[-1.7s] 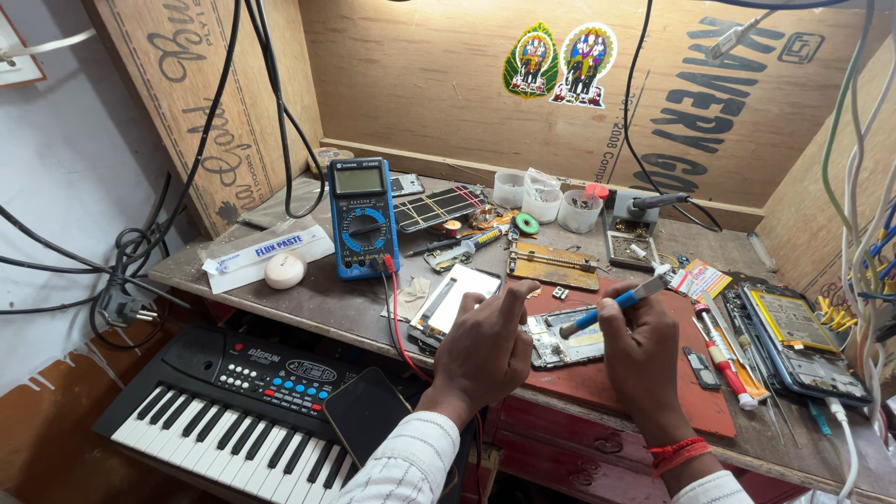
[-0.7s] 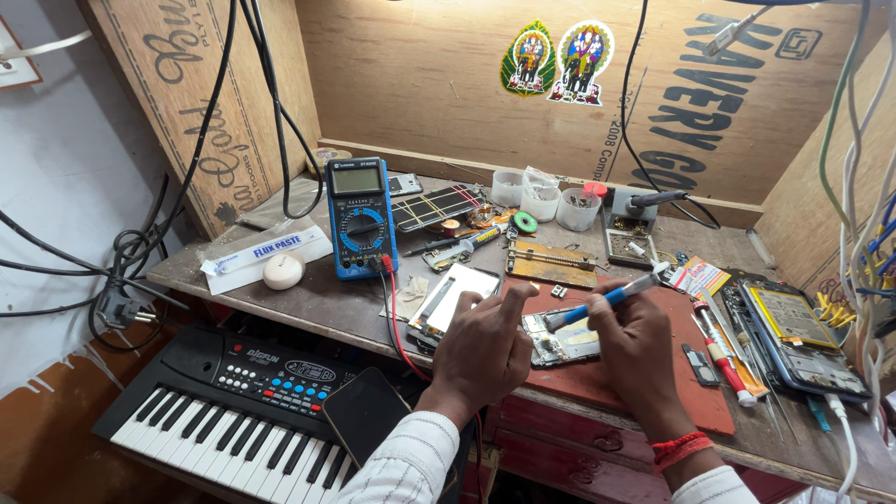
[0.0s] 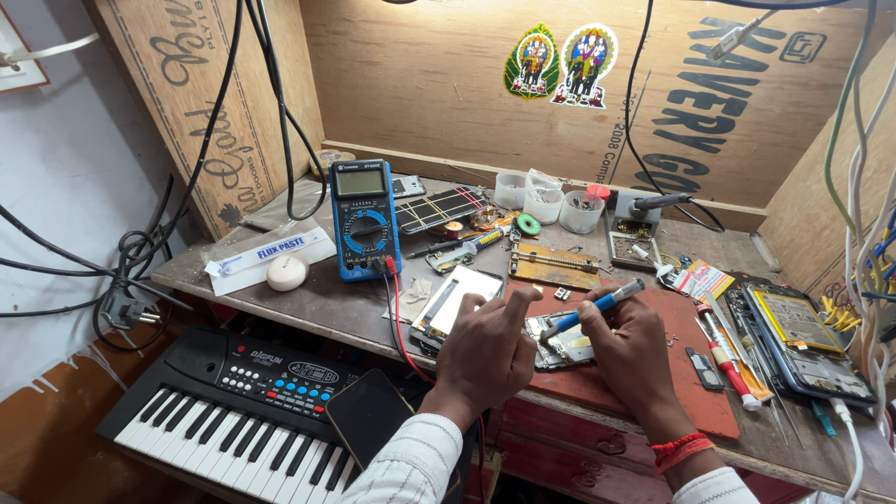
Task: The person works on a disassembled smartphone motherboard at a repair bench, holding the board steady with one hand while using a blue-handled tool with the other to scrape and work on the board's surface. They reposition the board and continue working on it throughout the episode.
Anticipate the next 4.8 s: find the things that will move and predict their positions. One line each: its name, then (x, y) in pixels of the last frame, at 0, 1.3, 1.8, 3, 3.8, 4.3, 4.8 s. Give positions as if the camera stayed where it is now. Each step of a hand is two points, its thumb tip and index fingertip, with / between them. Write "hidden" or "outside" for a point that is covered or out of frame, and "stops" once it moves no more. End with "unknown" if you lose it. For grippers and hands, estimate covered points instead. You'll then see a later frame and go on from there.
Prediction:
left hand: (521, 335)/(535, 295) (521, 336)/(536, 296) (521, 335)/(536, 296) (520, 337)/(535, 295) (522, 338)/(535, 296) (547, 328)/(535, 324) (538, 310)/(528, 319)
right hand: (584, 306)/(584, 311) (579, 321)/(575, 320) (585, 322)/(583, 324) (567, 327)/(568, 321) (573, 311)/(575, 313) (582, 309)/(580, 314) (616, 293)/(613, 282)

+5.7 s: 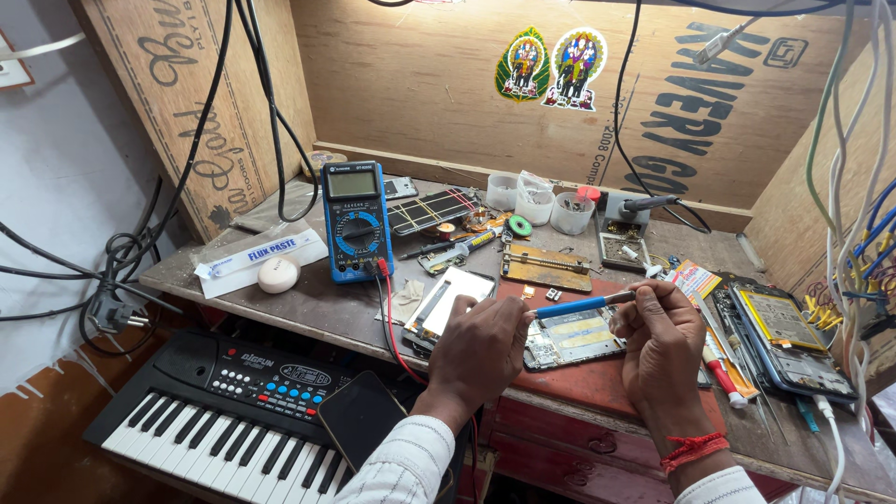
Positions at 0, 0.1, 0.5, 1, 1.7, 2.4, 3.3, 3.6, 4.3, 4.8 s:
blue-handled scraping tool: (580, 305) (580, 304) (578, 304) (578, 305) (578, 305) (579, 300) (598, 297) (604, 297) stops
left hand: (533, 313)/(519, 323) (533, 313)/(519, 322) (531, 313)/(520, 321) (532, 314)/(519, 322) (532, 313)/(518, 322) (531, 312)/(522, 317) (551, 372)/(525, 292) (552, 370)/(528, 296) stops
right hand: (646, 290)/(637, 291) (648, 286)/(638, 291) (665, 284)/(656, 286) (657, 286)/(679, 271) (635, 298)/(626, 286) (642, 290)/(630, 266) (582, 299)/(578, 299) (590, 298)/(592, 296) (597, 290)/(598, 294) (597, 286)/(597, 289)

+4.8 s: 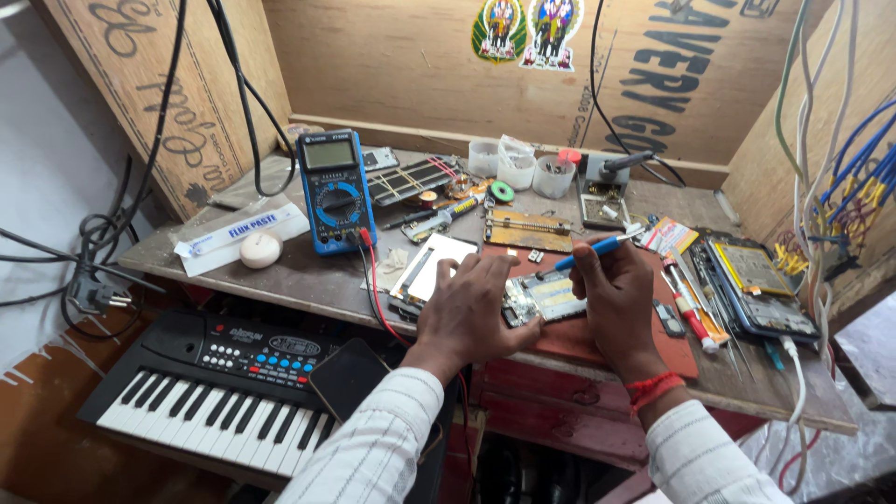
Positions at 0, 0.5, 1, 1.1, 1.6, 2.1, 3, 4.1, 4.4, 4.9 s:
left hand: (537, 326)/(509, 264) (535, 321)/(509, 258) (533, 319)/(507, 258) (527, 321)/(501, 260) (524, 324)/(501, 261) (524, 323)/(501, 257) (537, 328)/(509, 251) (539, 327)/(509, 276) (537, 326)/(506, 293) (540, 327)/(516, 281)
right hand: (578, 247)/(579, 250) (572, 245)/(576, 249) (564, 234)/(569, 235) (562, 241)/(568, 234) (558, 244)/(569, 239) (564, 251)/(568, 235) (547, 269)/(548, 260) (565, 257)/(560, 251) stops

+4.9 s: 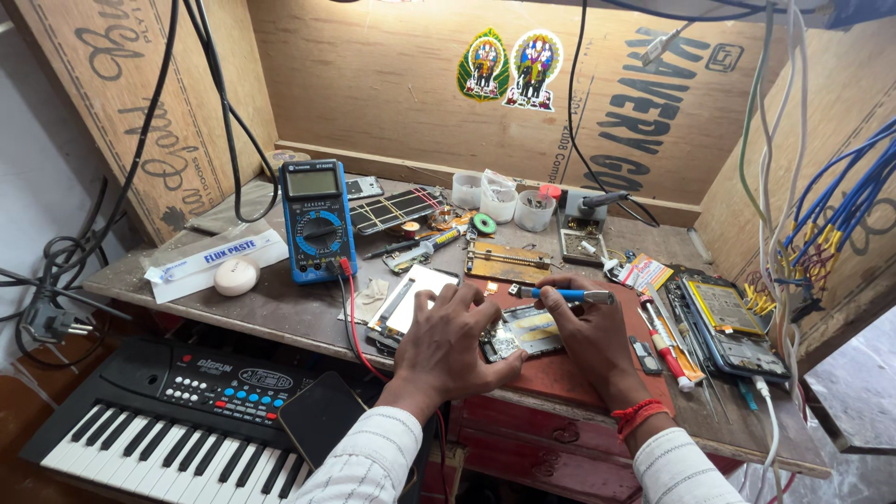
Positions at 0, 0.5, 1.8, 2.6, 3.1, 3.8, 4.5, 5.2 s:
left hand: (520, 360)/(497, 313) (520, 360)/(489, 322) (507, 364)/(490, 295) (509, 360)/(488, 318) stops
right hand: (544, 293)/(540, 287) (545, 292)/(540, 285) (542, 298)/(542, 301) (548, 284)/(548, 304) (549, 282)/(546, 300) (550, 281)/(544, 287) stops

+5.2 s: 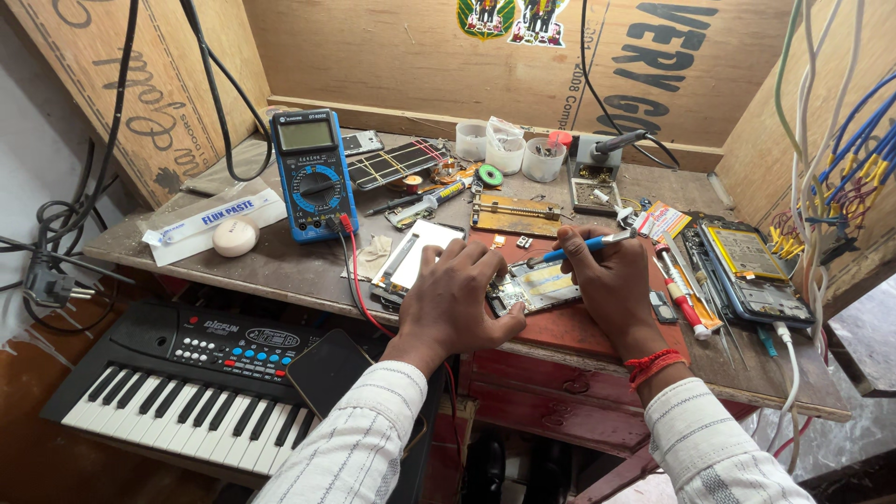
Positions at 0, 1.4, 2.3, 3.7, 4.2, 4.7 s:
left hand: (519, 312)/(495, 277) (515, 311)/(491, 280) (516, 311)/(491, 283) (515, 312)/(493, 281) (518, 319)/(497, 252) (520, 319)/(499, 245)
right hand: (562, 231)/(555, 246) (559, 231)/(554, 248) (557, 234)/(553, 254) (556, 236)/(555, 257) (552, 257)/(551, 244) (563, 248)/(556, 245)

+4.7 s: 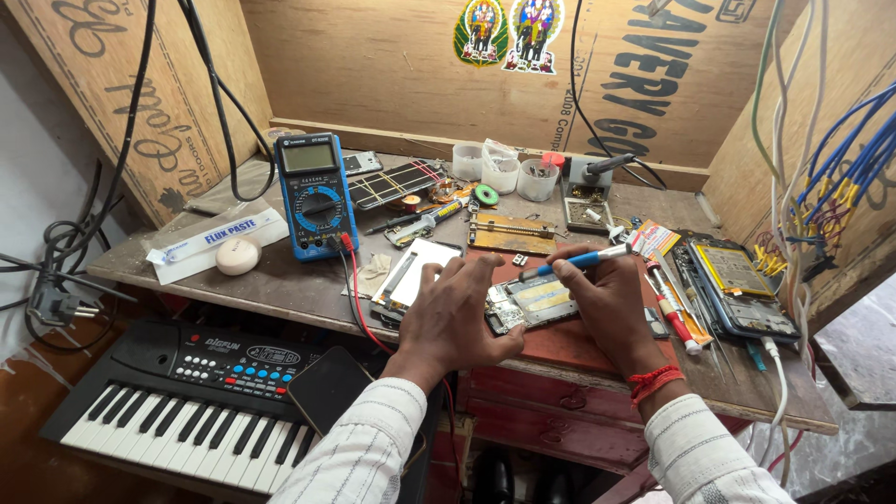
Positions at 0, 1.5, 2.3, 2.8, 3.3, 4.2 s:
blue-handled scraping tool: (575, 262) (664, 250) (605, 259) (610, 263) (619, 259) (581, 254)
left hand: (516, 335)/(496, 262) (507, 331)/(495, 266) (507, 325)/(496, 264) (509, 325)/(497, 266) (515, 325)/(502, 267) (515, 334)/(515, 295)
right hand: (558, 265)/(551, 262) (647, 238)/(646, 232) (591, 255)/(596, 240) (602, 279)/(604, 250) (579, 257)/(593, 236) (567, 254)/(560, 257)

